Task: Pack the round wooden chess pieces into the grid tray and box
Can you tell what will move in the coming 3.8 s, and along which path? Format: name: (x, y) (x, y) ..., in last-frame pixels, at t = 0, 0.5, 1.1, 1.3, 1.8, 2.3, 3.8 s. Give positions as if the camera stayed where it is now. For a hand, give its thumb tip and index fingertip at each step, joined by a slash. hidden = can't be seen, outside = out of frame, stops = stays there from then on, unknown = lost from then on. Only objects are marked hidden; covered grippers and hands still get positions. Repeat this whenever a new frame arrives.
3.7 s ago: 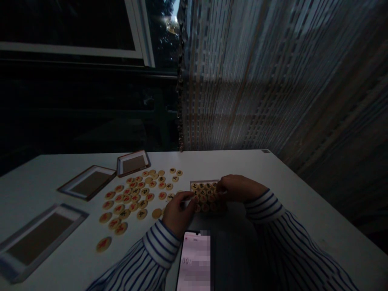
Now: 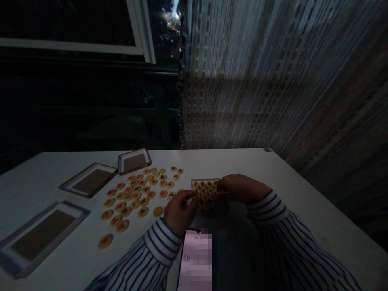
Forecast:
left hand: (196, 199)/(197, 195) (195, 198)/(197, 194) (196, 200)/(199, 199) (196, 200)/(199, 200) (195, 198)/(198, 196) (175, 190)/(178, 188) (109, 245)/(105, 231)
right hand: (224, 196)/(222, 193) (220, 169)/(216, 165) (218, 167)/(214, 164) (216, 168)/(212, 166) (209, 174)/(208, 174) (205, 177)/(206, 179) (132, 232)/(131, 232)

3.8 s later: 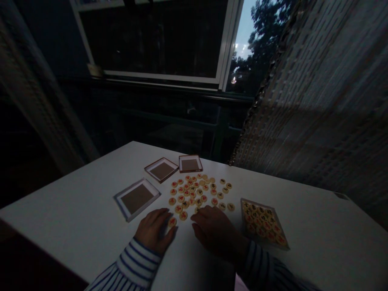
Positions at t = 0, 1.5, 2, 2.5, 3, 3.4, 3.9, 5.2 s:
round wooden chess piece with red character: (172, 221) (179, 220) (198, 212) (221, 206) (237, 199) (247, 194) (249, 209) (253, 208)
left hand: (173, 227)/(172, 214) (179, 226)/(181, 216) (200, 217)/(196, 206) (223, 211)/(220, 201) (242, 204)/(236, 195) (253, 200)/(246, 191) (253, 213)/(249, 206) (253, 209)/(249, 206)
right hand: (196, 225)/(193, 224) (209, 217)/(204, 214) (245, 206)/(238, 199) (268, 201)/(260, 194) (273, 201)/(265, 193) (278, 199)/(269, 191) (274, 199)/(265, 193) (260, 208)/(251, 203)

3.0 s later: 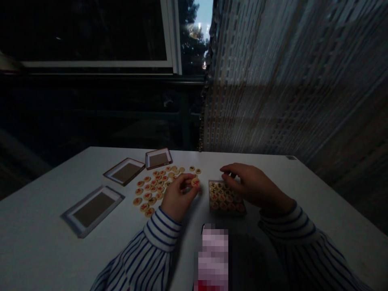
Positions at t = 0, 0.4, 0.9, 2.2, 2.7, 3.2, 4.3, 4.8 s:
round wooden chess piece with red character: (195, 183) (205, 176) (211, 189) (214, 187) (215, 188) (227, 181) (236, 188) (236, 190)
left hand: (200, 186)/(196, 179) (211, 180)/(205, 173) (215, 192)/(212, 186) (213, 188)/(212, 186) (214, 189)/(213, 186) (210, 192)/(211, 190) (212, 198)/(213, 193) (212, 199)/(214, 193)
right hand: (225, 176)/(220, 171) (229, 173)/(224, 168) (227, 175)/(222, 170) (219, 185)/(213, 183) (215, 192)/(212, 185) (229, 183)/(225, 178) (240, 192)/(234, 187) (241, 194)/(235, 191)

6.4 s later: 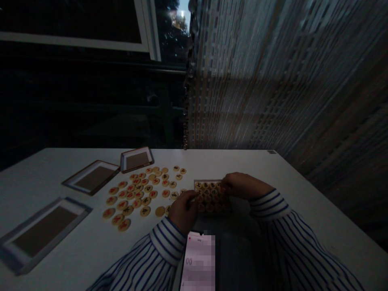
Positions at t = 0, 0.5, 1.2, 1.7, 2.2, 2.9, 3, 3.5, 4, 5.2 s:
round wooden chess piece with red character: (153, 194) (153, 194) (153, 194) (153, 194) hidden hidden hidden hidden hidden (160, 184)
left hand: (196, 201)/(199, 194) (197, 201)/(199, 194) (198, 200)/(201, 195) (202, 202)/(206, 196) (186, 189)/(188, 182) (151, 192)/(151, 183) (152, 192)/(154, 185) (155, 195)/(156, 190) (155, 194)/(156, 191) (162, 187)/(163, 178)
right hand: (227, 190)/(223, 189) (228, 191)/(221, 187) (224, 183)/(222, 185) (216, 181)/(216, 182) (215, 176)/(213, 177) (177, 182)/(175, 179) (170, 187)/(169, 184) (168, 195)/(166, 193) (168, 197)/(166, 194) (191, 176)/(187, 170)

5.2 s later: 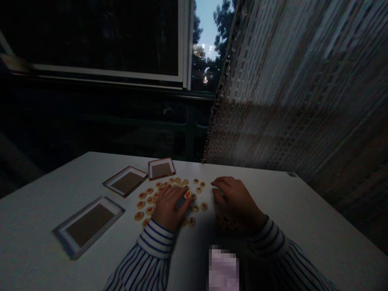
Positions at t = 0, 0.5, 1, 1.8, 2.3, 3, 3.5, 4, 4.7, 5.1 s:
round wooden chess piece with red character: (187, 195) (200, 199) (218, 192) (219, 204) (221, 201) (222, 203) (220, 202) (221, 203) (218, 198) (219, 200)
left hand: (189, 198)/(189, 190) (201, 204)/(200, 194) (221, 195)/(218, 185) (224, 207)/(220, 201) (221, 203)/(219, 201) (218, 203)/(217, 202) (218, 202)/(215, 200) (219, 202)/(216, 200) (216, 199)/(213, 196) (217, 200)/(214, 197)
right hand: (216, 191)/(211, 185) (236, 187)/(230, 183) (239, 188)/(236, 189) (226, 202)/(221, 201) (225, 201)/(220, 201) (225, 202)/(219, 202) (226, 201)/(218, 198) (226, 202)/(218, 201) (221, 204)/(215, 195) (221, 203)/(216, 195)

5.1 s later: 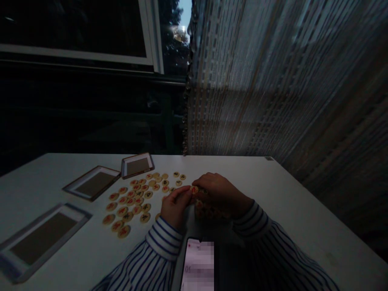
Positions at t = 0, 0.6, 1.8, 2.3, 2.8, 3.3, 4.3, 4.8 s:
round wooden chess piece with red character: (194, 191) (204, 185) (215, 194) (214, 194) (214, 195) (215, 195) hidden hidden
left hand: (192, 192)/(190, 188) (194, 193)/(192, 191) (194, 200)/(194, 195) (194, 200)/(195, 196) (195, 200)/(195, 196) stops
right hand: (196, 194)/(193, 186) (206, 189)/(204, 183) (218, 197)/(214, 194) (218, 197)/(214, 196) (219, 197)/(215, 196) (218, 198)/(213, 195) (216, 182)/(217, 184) (215, 182)/(216, 185)

